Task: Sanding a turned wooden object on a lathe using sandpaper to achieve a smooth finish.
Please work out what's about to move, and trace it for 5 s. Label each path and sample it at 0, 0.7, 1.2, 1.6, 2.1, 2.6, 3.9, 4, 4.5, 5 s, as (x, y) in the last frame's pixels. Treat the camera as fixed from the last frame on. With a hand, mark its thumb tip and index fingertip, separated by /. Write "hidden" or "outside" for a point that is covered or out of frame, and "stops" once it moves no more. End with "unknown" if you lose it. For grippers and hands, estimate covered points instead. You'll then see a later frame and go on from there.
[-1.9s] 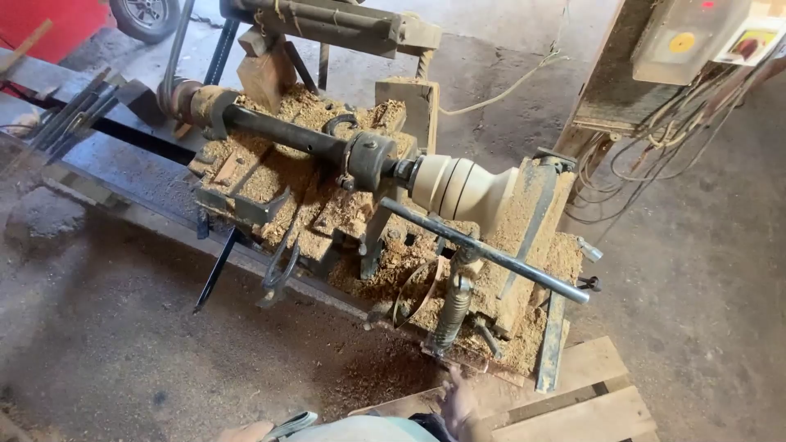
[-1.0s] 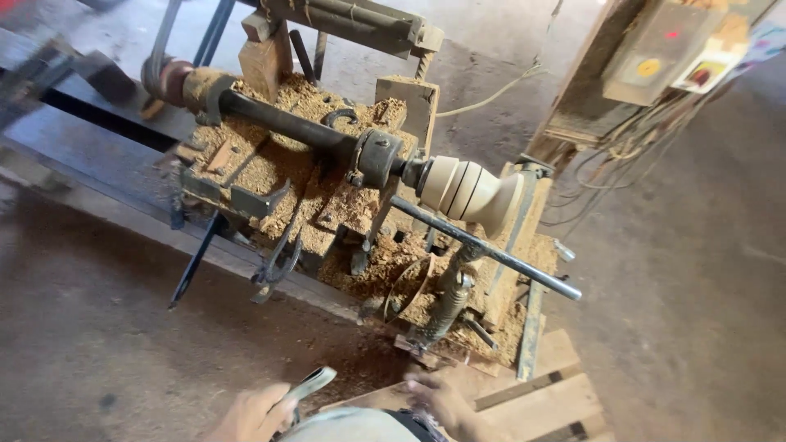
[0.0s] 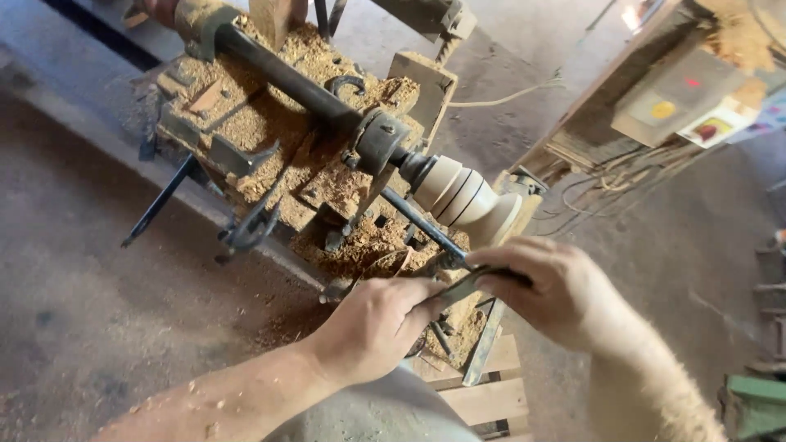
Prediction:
folded gray-blue sandpaper strip: (459, 289) (481, 205) (496, 199) (486, 197) (477, 192) (484, 195) (473, 187) (476, 188) (495, 198) (494, 198)
left hand: (440, 308)/(447, 303) (472, 216)/(483, 194) (482, 223)/(504, 207) (460, 218)/(483, 203) (451, 212)/(478, 193) (467, 215)/(487, 202) (457, 206)/(472, 199) (458, 208)/(474, 200) (472, 222)/(508, 190) (479, 219)/(501, 202)
right hand: (481, 285)/(471, 263) (493, 192)/(497, 181) (503, 191)/(501, 182) (493, 189)/(494, 181) (481, 185)/(486, 175) (489, 192)/(491, 182) (476, 182)/(478, 176) (478, 183)/(483, 175) (498, 192)/(501, 190) (493, 195)/(500, 187)

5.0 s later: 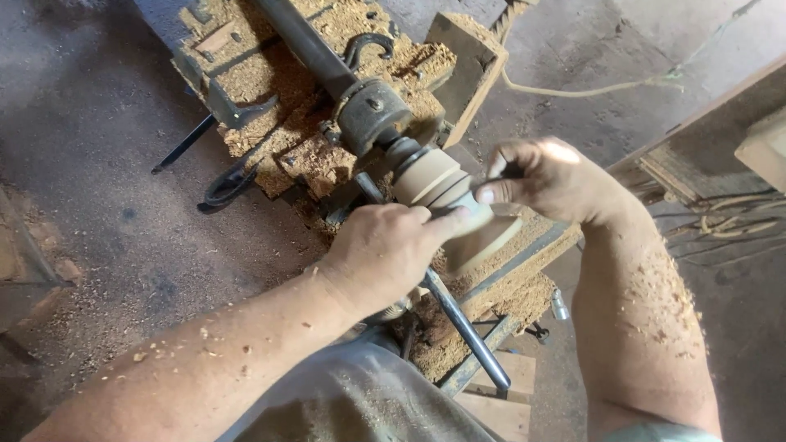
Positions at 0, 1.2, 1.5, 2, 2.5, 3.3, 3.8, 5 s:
left hand: (435, 233)/(473, 218) (458, 242)/(481, 223) (448, 241)/(465, 227) (444, 225)/(468, 208) (454, 240)/(470, 232) (457, 239)/(469, 214) (451, 230)/(472, 222) (449, 234)/(470, 213)
right hand: (476, 206)/(491, 198) (477, 201)/(490, 191) (487, 192)/(491, 188) (483, 205)/(491, 201) stops

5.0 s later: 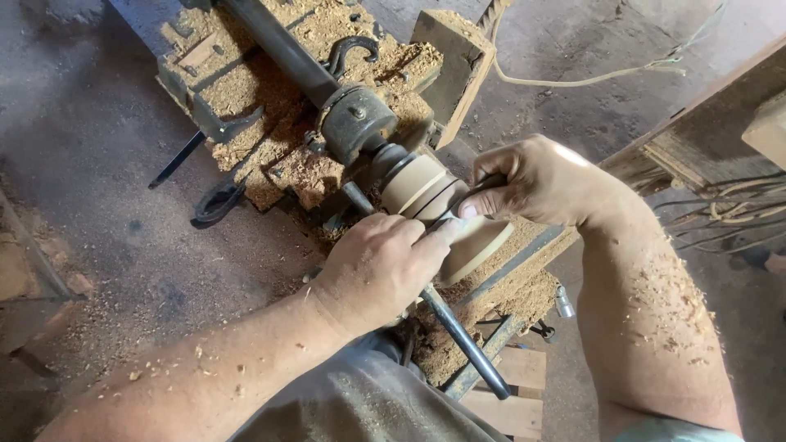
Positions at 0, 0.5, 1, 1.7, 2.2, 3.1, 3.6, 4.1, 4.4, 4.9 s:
folded gray-blue sandpaper strip: (456, 221) (425, 201) (428, 197) (426, 197) (446, 215) (455, 231) (467, 240) (469, 241) (465, 239) (461, 235)
left hand: (436, 250)/(456, 228) (416, 222)/(421, 224) (419, 205)/(420, 215) (418, 212)/(428, 218) (418, 251)/(446, 224) (432, 268)/(447, 260) (439, 263)/(466, 246) (442, 264)/(464, 271) (438, 271)/(455, 247) (426, 275)/(455, 235)
right hand: (467, 219)/(478, 210) (428, 199)/(459, 198) (423, 195)/(456, 198) (419, 196)/(454, 199) (451, 211)/(475, 207) (445, 227)/(491, 228) (474, 223)/(524, 219) (477, 226)/(532, 227) (462, 222)/(521, 224) (461, 218)/(517, 223)

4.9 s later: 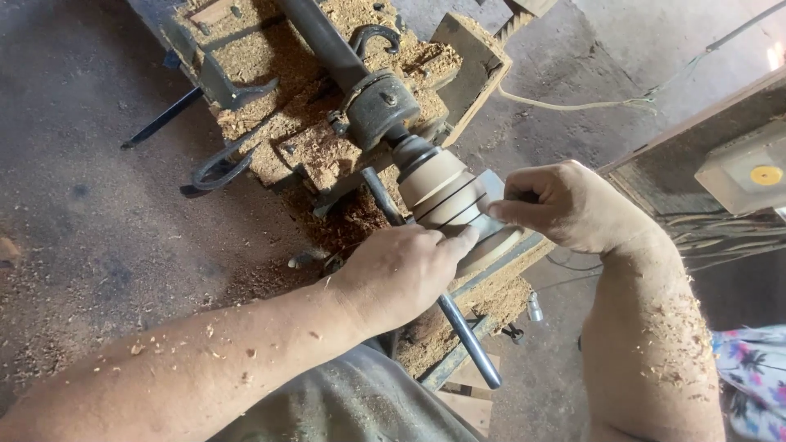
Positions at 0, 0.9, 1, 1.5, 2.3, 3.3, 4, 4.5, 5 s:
folded gray-blue sandpaper strip: (484, 227) (489, 233) (489, 229) (484, 221) (479, 213) (379, 300) (154, 305) (137, 378) (209, 393)
left hand: (446, 262)/(478, 226) (459, 255)/(477, 241) (455, 253)/(480, 233) (458, 253)/(481, 217) (448, 239)/(486, 207) (363, 292)/(385, 285) (112, 318)/(201, 303) (104, 391)/(134, 386) (173, 412)/(203, 406)
right hand: (485, 211)/(537, 221) (496, 221)/(547, 231) (491, 218)/(544, 227) (492, 213)/(537, 220) (489, 203)/(487, 205) (385, 352)/(405, 347) (135, 362)/(159, 375) (140, 398)/(160, 364) (225, 419)/(235, 412)

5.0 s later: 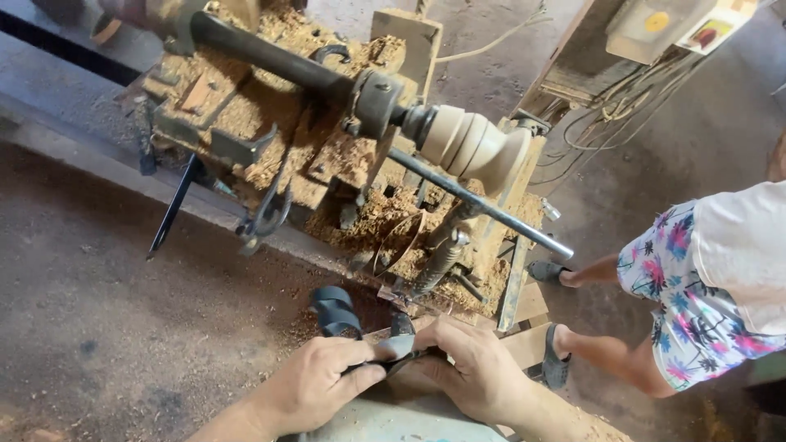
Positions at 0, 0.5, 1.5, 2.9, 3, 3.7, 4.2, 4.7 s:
folded gray-blue sandpaper strip: (394, 350) (407, 330) (313, 382) (505, 131) (501, 134) (503, 133) (476, 124) (476, 123)
left hand: (382, 370)/(392, 365) (387, 343)/(383, 355) (280, 400)/(324, 380) (492, 151)/(508, 127) (484, 149)/(504, 128) (487, 155)/(508, 122) (483, 152)/(477, 122) (480, 142)/(479, 117)
right hand: (418, 359)/(421, 351) (428, 335)/(434, 328) (322, 393)/(333, 386) (512, 132)/(508, 123) (507, 135)/(504, 126) (507, 130)/(502, 124) (478, 112)/(474, 112) (472, 107)/(478, 101)

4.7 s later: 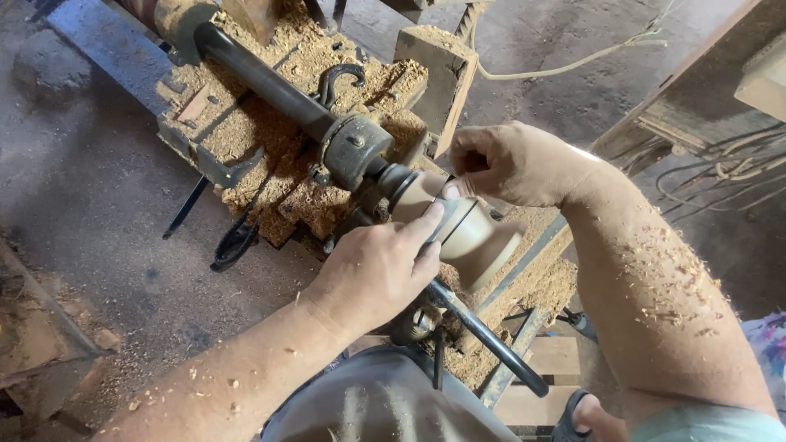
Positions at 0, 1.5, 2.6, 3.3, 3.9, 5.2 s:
folded gray-blue sandpaper strip: (443, 211) (444, 220) (454, 238) (453, 244) (465, 235) (427, 275)
left hand: (433, 242)/(447, 206) (421, 255)/(445, 215) (418, 278)/(446, 232) (417, 276)/(441, 239) (432, 268)/(460, 229) (420, 297)/(432, 290)
right hand: (444, 190)/(461, 178) (452, 210)/(465, 186) (457, 228)/(426, 128) (461, 241)/(417, 141) (475, 224)/(431, 135) (447, 260)/(422, 259)

